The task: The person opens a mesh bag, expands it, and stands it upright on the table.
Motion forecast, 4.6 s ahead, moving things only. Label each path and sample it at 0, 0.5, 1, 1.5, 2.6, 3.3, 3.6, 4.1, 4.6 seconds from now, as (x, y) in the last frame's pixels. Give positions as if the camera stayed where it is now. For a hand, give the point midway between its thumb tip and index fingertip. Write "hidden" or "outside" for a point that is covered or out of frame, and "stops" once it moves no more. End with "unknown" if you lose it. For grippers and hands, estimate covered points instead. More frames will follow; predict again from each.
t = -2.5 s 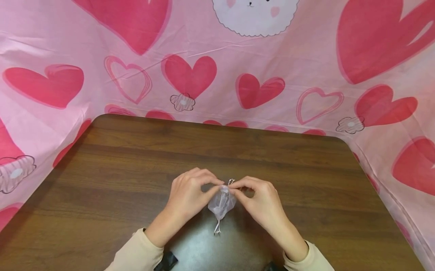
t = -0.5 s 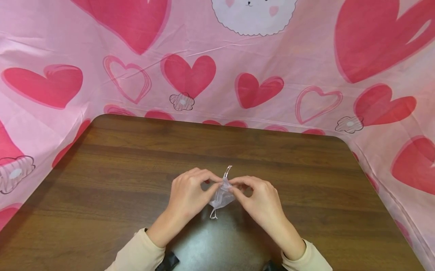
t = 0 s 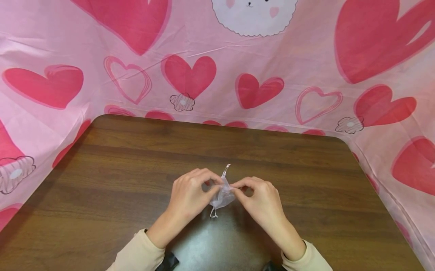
sheer white mesh drawstring bag: (223, 194) (228, 195) (230, 192) (227, 191) (229, 196) (222, 191) (222, 188) (230, 186) (228, 198)
left hand: (222, 187) (227, 190) (225, 189) (222, 188) (229, 186) (221, 184) (217, 178) (225, 182) (225, 189)
right hand: (232, 191) (237, 189) (239, 188) (235, 187) (235, 187) (230, 193) (232, 195) (240, 186) (235, 191)

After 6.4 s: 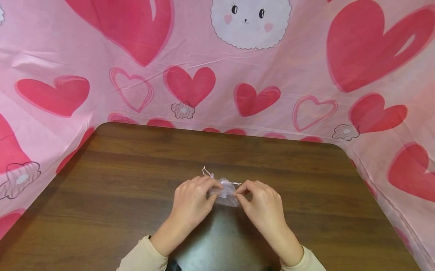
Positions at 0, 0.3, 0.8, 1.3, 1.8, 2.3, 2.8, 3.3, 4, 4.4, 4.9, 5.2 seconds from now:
sheer white mesh drawstring bag: (226, 193) (227, 196) (229, 199) (222, 193) (227, 191) (227, 205) (224, 199) (225, 197) (226, 200) (216, 193) (218, 188) (220, 183)
left hand: (219, 193) (220, 193) (224, 197) (216, 187) (219, 189) (223, 193) (216, 188) (214, 189) (221, 191) (210, 181) (209, 177) (210, 176)
right hand: (237, 197) (238, 197) (236, 194) (232, 194) (238, 188) (232, 193) (234, 196) (235, 195) (234, 195) (234, 190) (228, 192) (230, 188)

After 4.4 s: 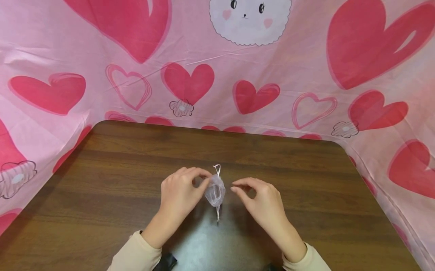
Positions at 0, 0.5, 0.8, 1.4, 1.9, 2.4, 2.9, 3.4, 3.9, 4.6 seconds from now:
sheer white mesh drawstring bag: (215, 191) (217, 187) (220, 182) (230, 181) (227, 197) stops
left hand: (209, 179) (208, 175) (209, 175) (204, 179) (205, 177) (218, 187) (220, 189) (221, 188) (224, 187) (217, 192)
right hand: (233, 189) (227, 191) (229, 187) (240, 177) (234, 191) (231, 195) (231, 195) (229, 191) stops

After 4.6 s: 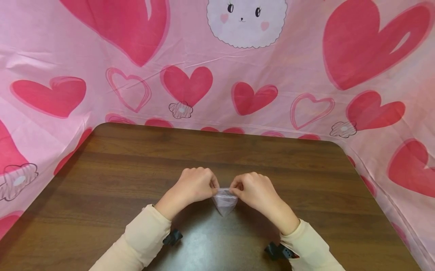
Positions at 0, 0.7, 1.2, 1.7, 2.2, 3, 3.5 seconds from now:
sheer white mesh drawstring bag: (225, 200) (225, 199) (223, 194) (223, 191) (225, 189) (227, 184) (226, 183)
left hand: (216, 192) (224, 191) (218, 182) (213, 185) (217, 182) (223, 179) (222, 176)
right hand: (231, 192) (229, 189) (230, 189) (234, 188) (236, 186) (234, 175) (234, 174)

